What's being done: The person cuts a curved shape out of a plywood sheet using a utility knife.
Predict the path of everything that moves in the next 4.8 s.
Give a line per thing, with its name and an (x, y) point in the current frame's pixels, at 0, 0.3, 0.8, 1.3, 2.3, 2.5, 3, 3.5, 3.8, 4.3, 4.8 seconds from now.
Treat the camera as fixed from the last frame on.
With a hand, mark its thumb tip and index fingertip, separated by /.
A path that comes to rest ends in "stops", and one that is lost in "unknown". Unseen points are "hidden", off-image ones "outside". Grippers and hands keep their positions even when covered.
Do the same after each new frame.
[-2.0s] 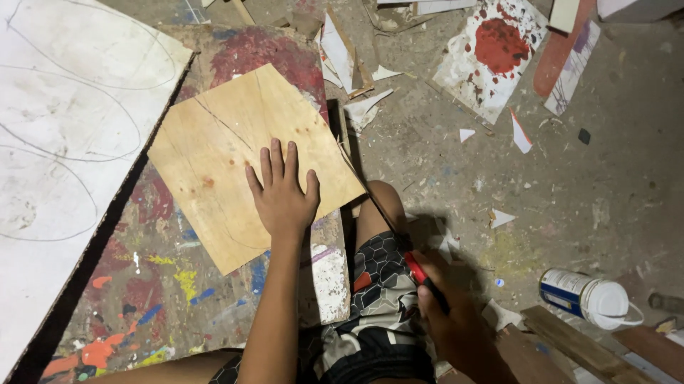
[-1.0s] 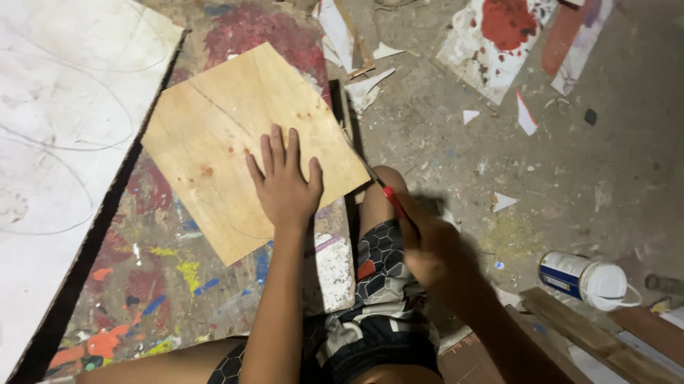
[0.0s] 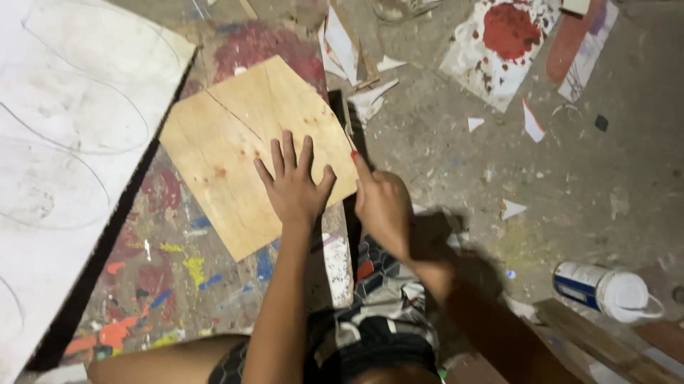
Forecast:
red and black handled knife: (356, 157) (359, 109) (425, 214) (433, 222) (427, 217) (421, 209) (417, 191) (403, 176) (370, 157) (365, 153) (352, 138)
light plywood sheet: (260, 155) (256, 151) (247, 161) (251, 160) (255, 156) (256, 154) (258, 153) (257, 148) (255, 152) stops
left hand: (328, 165)/(308, 132) (327, 164)/(305, 133) (313, 162)/(283, 136) (319, 161)/(292, 133) stops
right hand: (360, 172)/(356, 147) (360, 133)/(362, 109) (439, 240)/(429, 205) (448, 252)/(435, 213) (438, 248)/(428, 205) (434, 236)/(421, 199) (430, 221)/(420, 189) (412, 201)/(402, 182) (373, 173)/(367, 146) (370, 168)/(366, 145) (357, 155)/(348, 133)

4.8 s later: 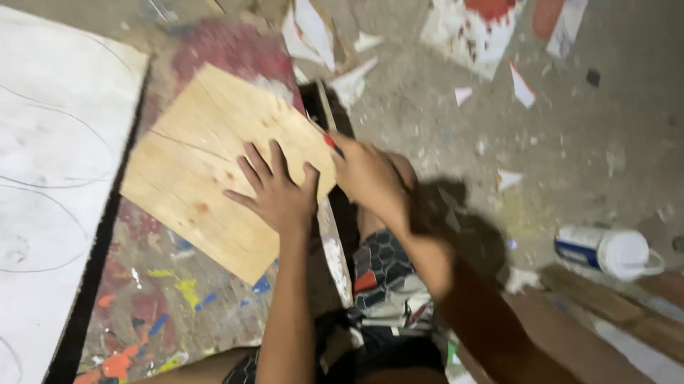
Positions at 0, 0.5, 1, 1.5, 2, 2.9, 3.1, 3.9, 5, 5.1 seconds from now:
red and black handled knife: (330, 142) (408, 208) (376, 199) (362, 172) (369, 169) (371, 178) (334, 152) (369, 173) (337, 152) (339, 154)
right hand: (337, 159)/(326, 136) (414, 228)/(399, 200) (396, 213)/(389, 204) (366, 190)/(358, 168) (374, 177)/(366, 160) (368, 187)/(378, 195) (337, 171)/(331, 146) (375, 190)/(374, 183) (345, 174)/(336, 147) (343, 176)/(332, 147)

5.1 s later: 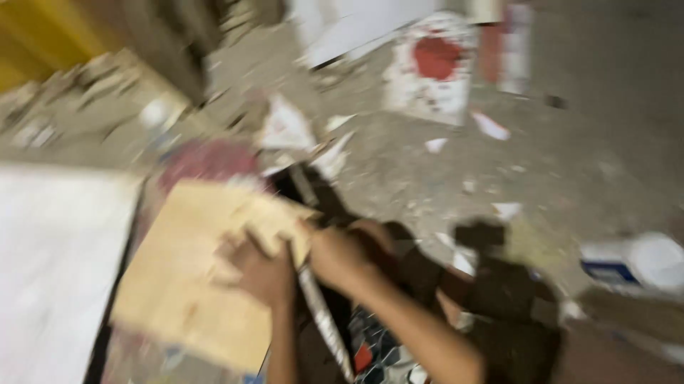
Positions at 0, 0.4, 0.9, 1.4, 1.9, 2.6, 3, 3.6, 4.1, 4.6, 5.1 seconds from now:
red and black handled knife: (307, 227) (306, 217) (306, 221) (306, 218) (308, 224) (334, 251) (338, 242) (337, 239) (309, 221) (316, 224) (334, 227)
light plywood sheet: (212, 271) (217, 263) (223, 257) (218, 259) (221, 261) (218, 258) (220, 261) (218, 259) (217, 263) (216, 262) (213, 257)
left hand: (282, 238)/(245, 228) (285, 235)/(250, 224) (285, 234)/(265, 212) (287, 235)/(266, 210) (276, 214)/(255, 191) (274, 212)/(255, 189) (272, 211)/(252, 188) (270, 210)/(247, 190) (273, 213)/(241, 194) stops
right hand: (314, 247)/(301, 222) (316, 248)/(303, 216) (303, 247)/(304, 220) (309, 251)/(302, 218) (318, 244)/(305, 221) (346, 266)/(328, 242) (352, 267)/(337, 225) (350, 262)/(334, 234) (323, 238)/(308, 219) (319, 229)/(306, 217) (343, 240)/(330, 225)

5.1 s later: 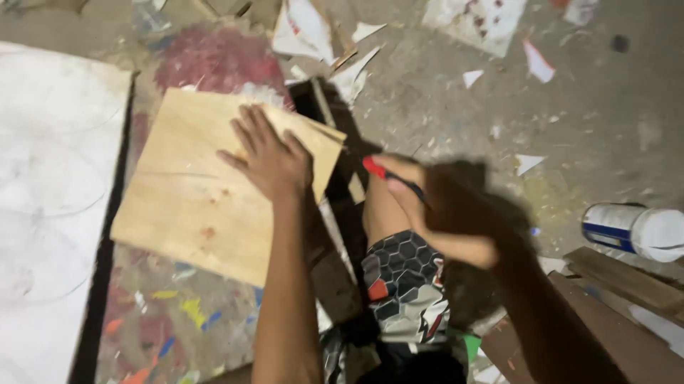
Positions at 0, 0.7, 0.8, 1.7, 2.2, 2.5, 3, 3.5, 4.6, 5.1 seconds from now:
red and black handled knife: (375, 167) (327, 144) (326, 141) (316, 135) (382, 196) (328, 148) (320, 139) (380, 200) (385, 209) (357, 191)
right hand: (386, 184)/(368, 164) (338, 156)/(326, 135) (332, 153)/(321, 133) (325, 150)/(317, 135) (391, 207)/(373, 183) (337, 160)/(325, 141) (324, 146)/(313, 133) (397, 225)/(376, 189) (391, 227)/(373, 197) (385, 214)/(376, 188)

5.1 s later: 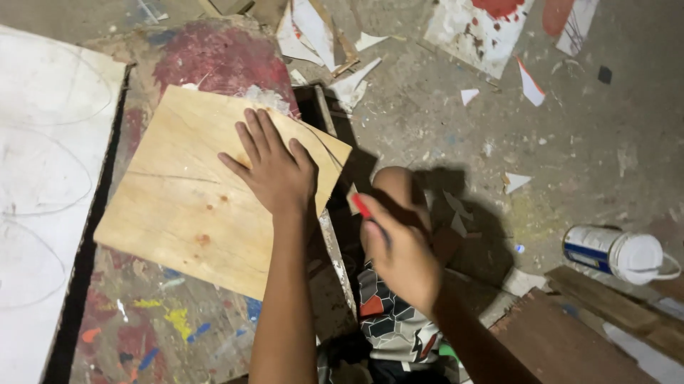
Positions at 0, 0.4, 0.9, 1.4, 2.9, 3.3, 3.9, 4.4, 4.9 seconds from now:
red and black handled knife: (361, 206) (367, 197) (325, 146) (386, 223) (337, 170) (336, 162) (392, 238) (395, 207) (388, 215)
right hand: (389, 231)/(381, 203) (384, 216)/(368, 189) (331, 169)/(323, 145) (400, 257)/(398, 243) (345, 192)/(338, 165) (343, 179)/(337, 156) (404, 263)/(389, 238) (406, 238)/(401, 201) (408, 257)/(397, 210)

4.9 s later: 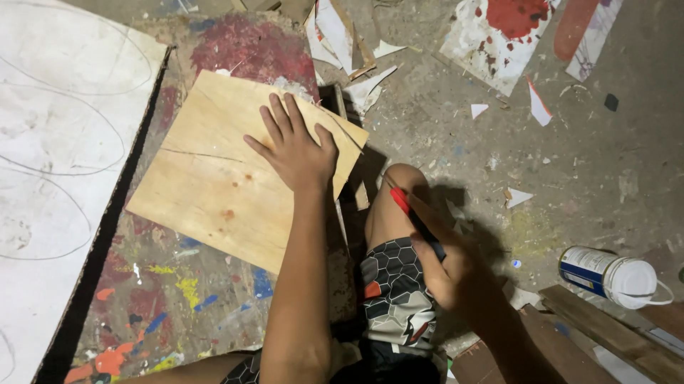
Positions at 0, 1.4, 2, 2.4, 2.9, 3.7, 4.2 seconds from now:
red and black handled knife: (401, 199) (422, 245) (404, 219) (391, 201) (401, 176) (349, 132) (395, 205)
right hand: (415, 240)/(409, 196) (436, 282)/(426, 242) (420, 253)/(411, 248) (403, 231)/(398, 199) (409, 196)/(397, 170) (354, 151)/(346, 134) (404, 222)/(398, 194)

